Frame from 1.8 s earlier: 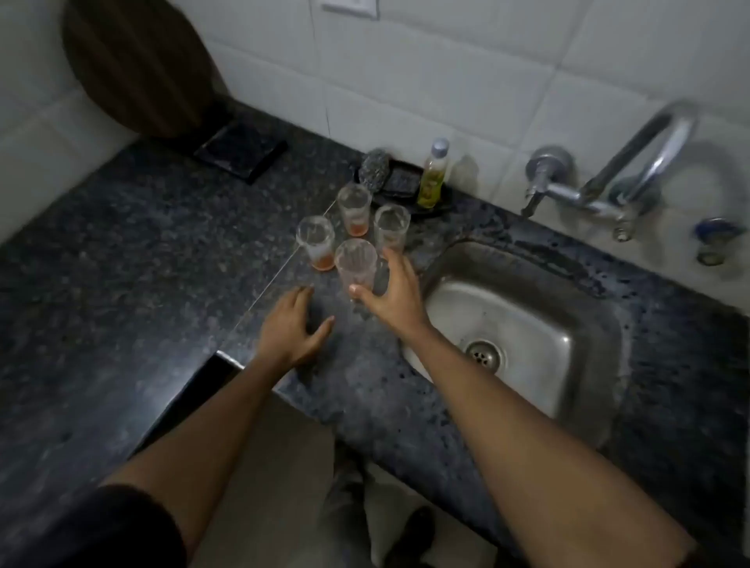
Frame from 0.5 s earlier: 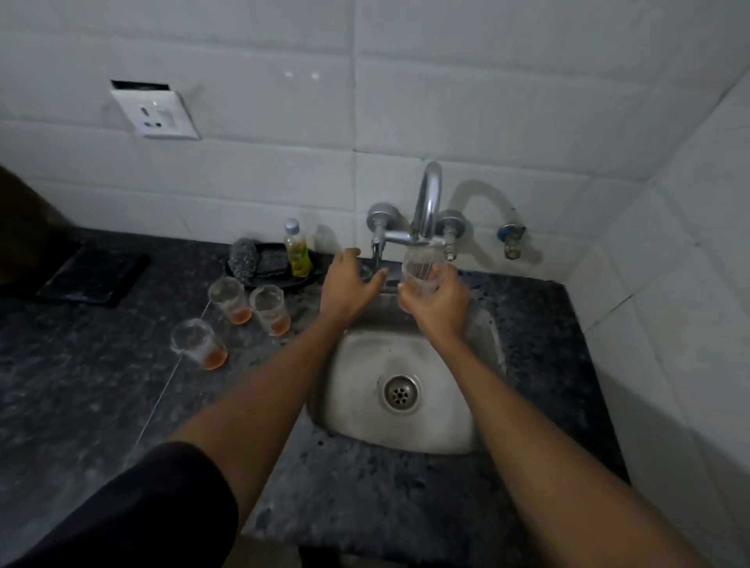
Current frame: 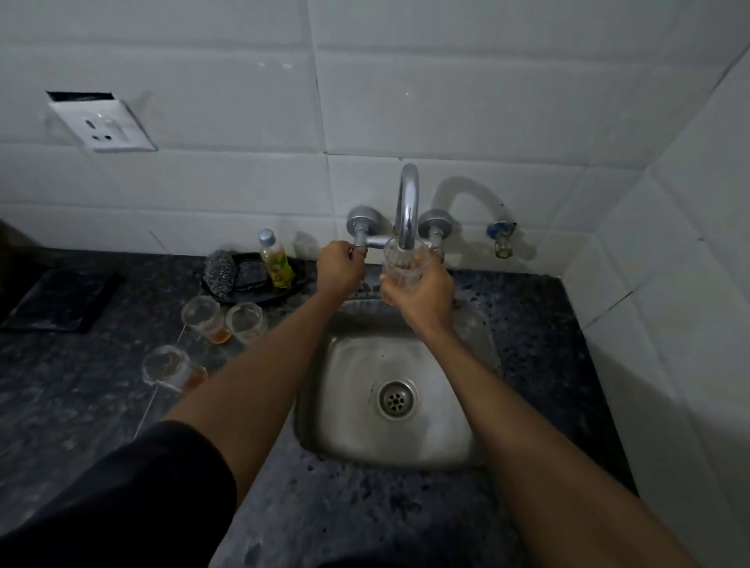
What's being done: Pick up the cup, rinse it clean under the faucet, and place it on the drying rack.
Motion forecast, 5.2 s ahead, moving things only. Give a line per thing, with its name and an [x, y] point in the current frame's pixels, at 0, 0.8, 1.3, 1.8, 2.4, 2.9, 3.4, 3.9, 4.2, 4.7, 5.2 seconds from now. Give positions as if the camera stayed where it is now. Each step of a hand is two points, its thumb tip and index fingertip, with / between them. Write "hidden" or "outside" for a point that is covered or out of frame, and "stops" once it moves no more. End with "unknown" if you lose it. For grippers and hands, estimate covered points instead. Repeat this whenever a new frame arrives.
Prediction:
clear ribbed glass cup: [403, 262] [398, 266] [400, 277] [407, 266] [404, 266] [401, 269] [396, 269] [391, 271] [382, 276] [380, 287] [386, 286]
left hand: [355, 250]/[354, 270] [347, 252]/[352, 270] [385, 269]/[405, 275] [385, 257]/[406, 266] [385, 255]/[407, 262] [383, 252]/[406, 263] [381, 253]/[396, 262] [388, 253]/[409, 266] [393, 261]/[407, 269] [386, 275]/[368, 264] [390, 275]/[381, 263]
right hand: [381, 277]/[407, 253] [380, 283]/[402, 262] [398, 300]/[406, 270] [391, 289]/[386, 287] [393, 281]/[386, 274] [400, 294]/[385, 282] [385, 275]/[377, 273] [390, 292]/[381, 283] [400, 272]/[389, 276] [423, 297]/[420, 290] [416, 307]/[411, 277]

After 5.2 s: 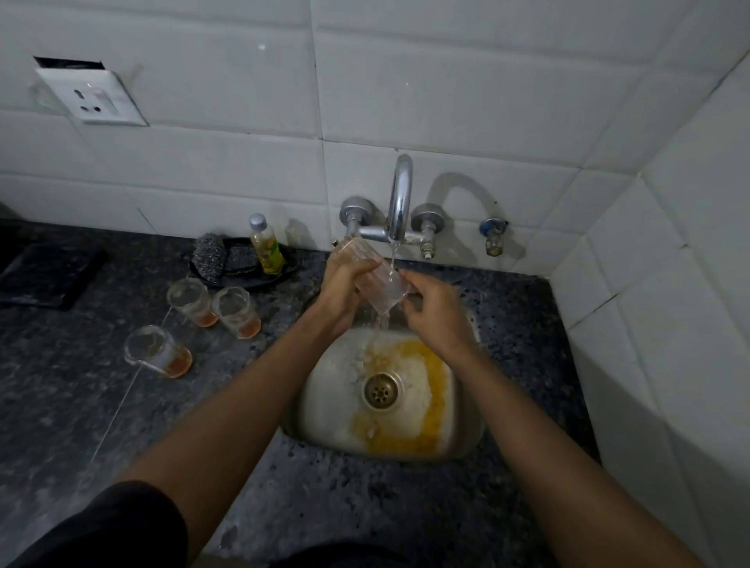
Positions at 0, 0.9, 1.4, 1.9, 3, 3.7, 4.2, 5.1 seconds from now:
clear ribbed glass cup: [375, 276] [377, 280] [380, 281] [382, 289] [386, 286] [383, 284] [380, 284] [406, 291]
left hand: [380, 265]/[371, 253] [376, 250]/[386, 258] [375, 251]/[395, 261] [388, 241]/[404, 263] [390, 252]/[400, 266] [388, 253]/[392, 262] [383, 258]/[375, 257] [382, 293]/[394, 258]
right hand: [404, 299]/[400, 269] [390, 277]/[385, 256] [398, 270]/[392, 252] [390, 283]/[383, 259] [393, 280]/[389, 258] [393, 279]/[387, 257] [381, 310]/[377, 284] [384, 305]/[400, 281]

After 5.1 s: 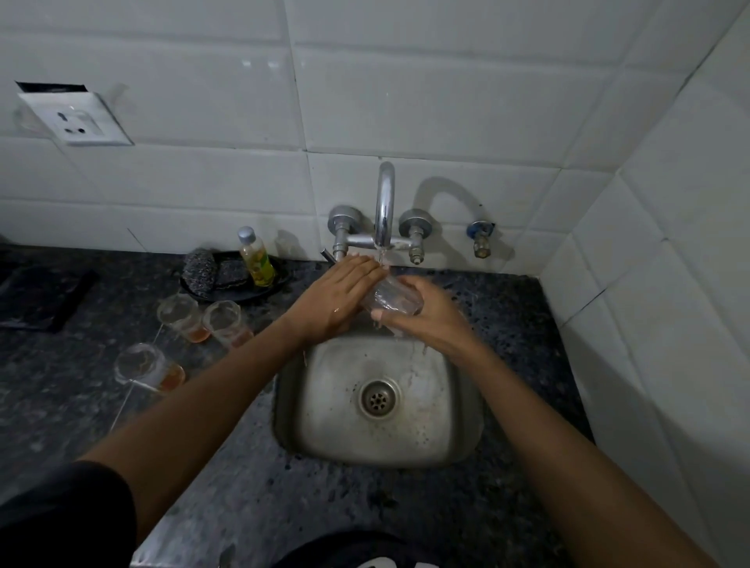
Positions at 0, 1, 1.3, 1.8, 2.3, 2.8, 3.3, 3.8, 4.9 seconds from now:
clear ribbed glass cup: [395, 296] [392, 293] [391, 297] [397, 293] [390, 294] [394, 289] [388, 292] [383, 304] [374, 295]
left hand: [372, 300]/[382, 264] [370, 295]/[376, 254] [373, 300]/[378, 259] [378, 297]/[387, 264] [383, 301]/[386, 264] [379, 292]/[383, 263] [383, 300]/[383, 271] [376, 275]/[394, 290] [369, 283]/[390, 283]
right hand: [373, 312]/[389, 287] [382, 314]/[401, 273] [378, 310]/[398, 275] [376, 301]/[401, 276] [374, 310]/[398, 274] [371, 296]/[401, 271] [374, 308]/[394, 271] [383, 326]/[375, 280] [388, 313]/[389, 309]

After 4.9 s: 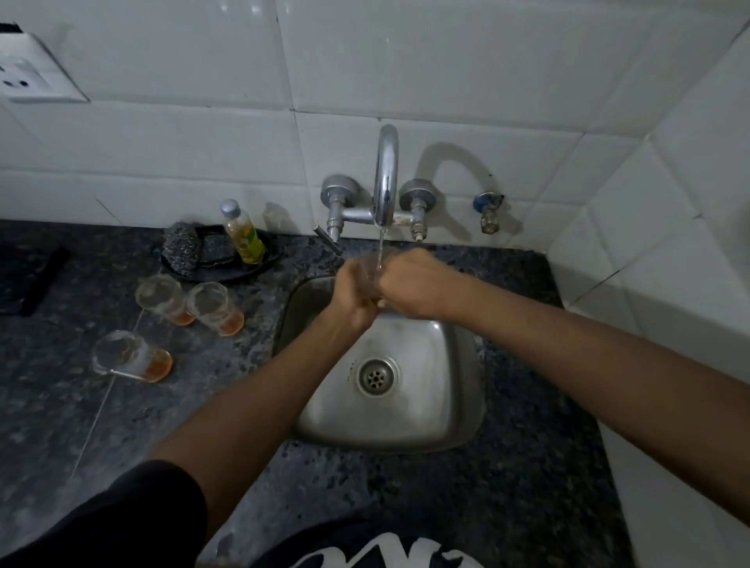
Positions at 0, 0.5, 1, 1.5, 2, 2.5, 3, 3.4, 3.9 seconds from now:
clear ribbed glass cup: [373, 276] [369, 282] [373, 284] [375, 281] [374, 284] [374, 287] [374, 286] [370, 297] [372, 309]
left hand: [367, 262]/[390, 264] [361, 268]/[389, 270] [373, 268]/[393, 271] [361, 273]/[389, 274] [363, 271]/[390, 277] [365, 271]/[391, 280] [377, 274]/[400, 286] [364, 275]/[386, 289] [361, 266]/[369, 279]
right hand: [388, 296]/[389, 292] [388, 302]/[387, 298] [398, 296]/[397, 296] [392, 303]/[384, 297] [397, 297]/[384, 299] [400, 295]/[383, 294] [382, 307]/[367, 295] [360, 327]/[358, 314] [362, 315]/[373, 313]

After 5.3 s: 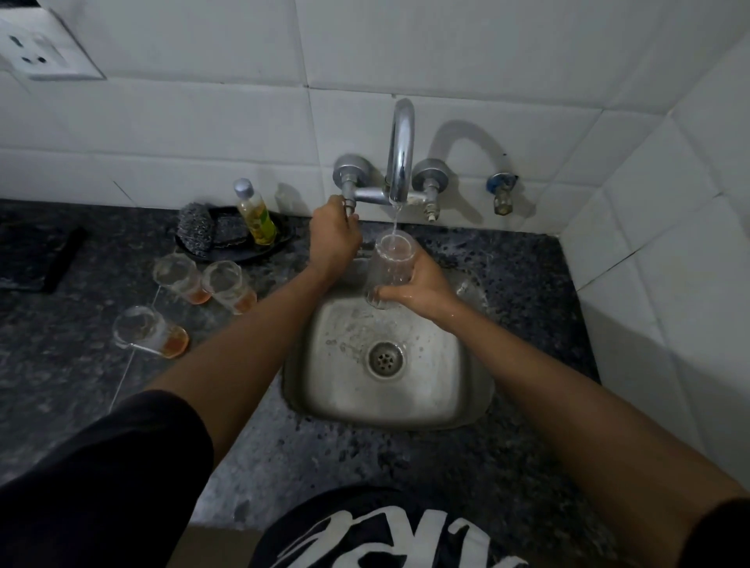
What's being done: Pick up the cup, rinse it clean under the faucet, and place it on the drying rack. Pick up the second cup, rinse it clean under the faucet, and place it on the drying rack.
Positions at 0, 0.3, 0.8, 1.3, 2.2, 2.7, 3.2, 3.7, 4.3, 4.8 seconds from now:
clear ribbed glass cup: [391, 267] [392, 265] [391, 275] [387, 284] [368, 300] [119, 274] outside [0, 209] outside outside
left hand: [349, 215]/[346, 214] [349, 214]/[344, 212] [348, 256]/[337, 231] [346, 302]/[333, 272] [321, 328]/[301, 295] [79, 377]/[41, 358] [15, 327]/outside [10, 303]/outside [11, 302]/outside [40, 310]/[26, 315]
right hand: [378, 296]/[387, 249] [373, 292]/[389, 248] [370, 301]/[390, 257] [365, 313]/[389, 270] [345, 336]/[368, 286] [78, 317]/[108, 260] outside outside outside [30, 216]/[57, 178]

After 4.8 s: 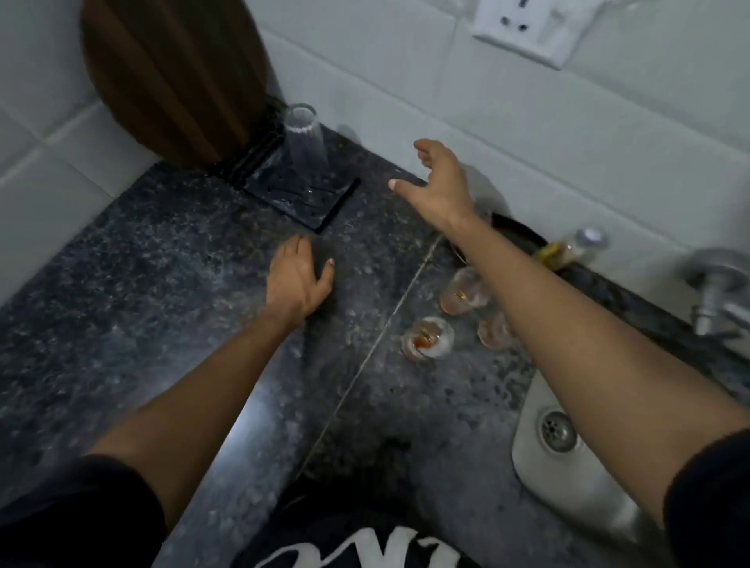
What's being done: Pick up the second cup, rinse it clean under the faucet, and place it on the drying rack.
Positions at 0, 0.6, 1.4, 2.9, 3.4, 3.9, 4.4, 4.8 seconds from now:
clear ribbed glass cup: [427, 338] [425, 339] [608, 413] outside outside outside outside outside
left hand: [329, 263]/[305, 254] [418, 430]/[380, 375] [528, 438]/[521, 396] [736, 330]/[700, 346] outside outside outside outside
right hand: [387, 181]/[416, 146] [418, 385]/[446, 316] [597, 437]/[642, 416] outside outside outside outside outside

